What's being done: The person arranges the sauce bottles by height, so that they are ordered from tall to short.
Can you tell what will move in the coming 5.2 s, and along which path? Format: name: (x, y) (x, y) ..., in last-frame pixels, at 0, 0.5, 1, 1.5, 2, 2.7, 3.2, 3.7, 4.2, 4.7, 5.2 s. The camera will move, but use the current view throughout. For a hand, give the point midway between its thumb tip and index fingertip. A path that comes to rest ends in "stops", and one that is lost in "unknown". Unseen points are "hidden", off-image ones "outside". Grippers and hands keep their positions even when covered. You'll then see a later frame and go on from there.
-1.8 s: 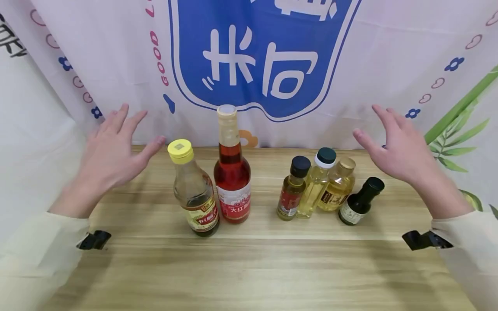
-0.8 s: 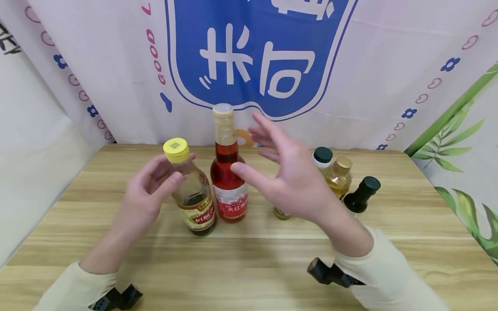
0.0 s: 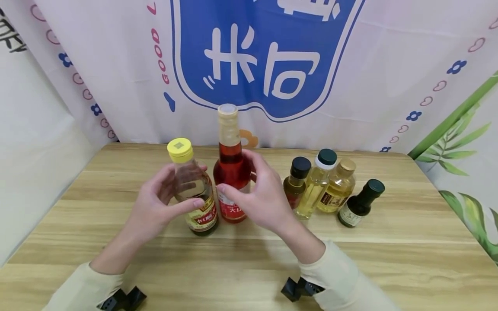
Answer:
tall red vinegar bottle: (232, 174) (233, 174) (233, 175) (233, 175) (232, 175) (232, 175) (230, 172) (230, 158) (229, 149) (223, 140) (218, 133)
right hand: (222, 167) (222, 173) (222, 176) (222, 176) (221, 176) (221, 176) (220, 173) (220, 160) (219, 150) (212, 139) (208, 133)

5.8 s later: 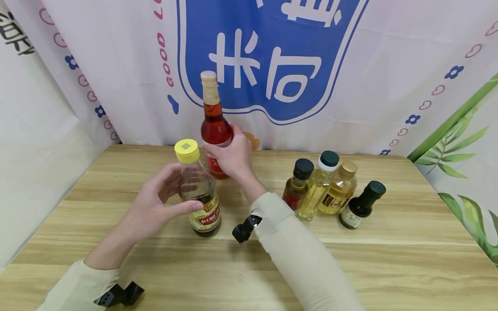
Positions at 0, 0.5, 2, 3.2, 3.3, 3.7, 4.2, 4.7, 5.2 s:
right hand: (208, 132) (207, 132) (209, 134) (209, 133) (210, 132) (217, 122) (237, 108) (282, 114) (317, 139)

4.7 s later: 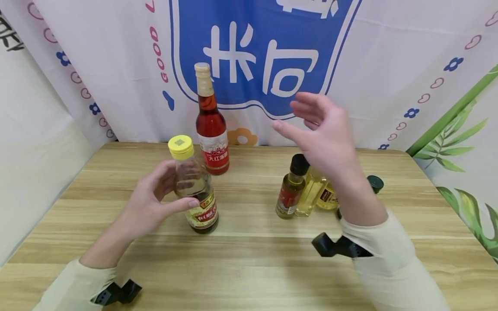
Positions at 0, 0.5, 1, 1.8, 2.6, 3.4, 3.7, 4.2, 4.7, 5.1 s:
yellow-capped soy sauce bottle: (195, 187) (194, 187) (194, 186) (194, 187) (195, 187) (195, 187) (195, 186) (197, 187) (210, 173) (222, 156)
pale oil bottle with green and white cap: (311, 190) (311, 190) (311, 190) (313, 181) (314, 182) (316, 184) (318, 184) stops
left hand: (189, 182) (189, 182) (188, 182) (187, 183) (187, 183) (188, 183) (189, 184) (192, 187) (206, 172) (216, 151)
right hand: (278, 109) (313, 134) (313, 164) (312, 174) stops

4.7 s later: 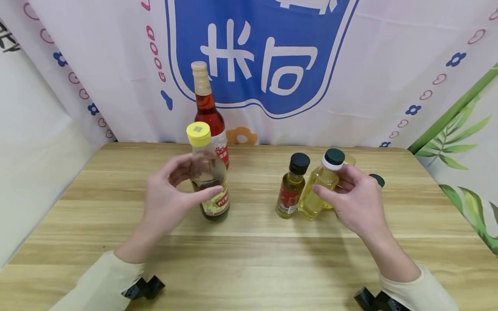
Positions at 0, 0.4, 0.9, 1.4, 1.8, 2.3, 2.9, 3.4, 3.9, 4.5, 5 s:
yellow-capped soy sauce bottle: (209, 173) (221, 156) (233, 145) (239, 142) (240, 140) (240, 138) (241, 137) stops
left hand: (204, 173) (214, 151) (227, 138) (233, 134) stops

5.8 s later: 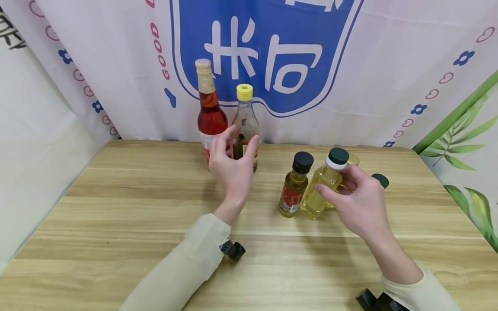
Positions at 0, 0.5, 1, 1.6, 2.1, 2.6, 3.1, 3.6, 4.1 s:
pale oil bottle with green and white cap: (324, 183) (324, 183) (324, 184) (324, 183) (324, 183) (324, 183) (326, 168) (313, 137) (294, 131)
left hand: (240, 132) (284, 165) (293, 178) (292, 180) stops
right hand: (316, 176) (316, 176) (316, 176) (316, 175) (316, 176) (317, 177) (318, 160) (301, 129) (283, 124)

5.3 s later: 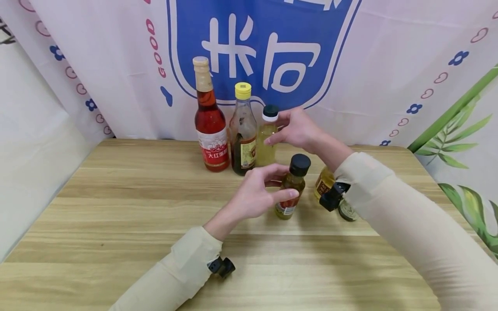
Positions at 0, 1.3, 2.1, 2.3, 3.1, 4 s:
right hand: (258, 135) (258, 133) (259, 131) (266, 127) (339, 130) (360, 181)

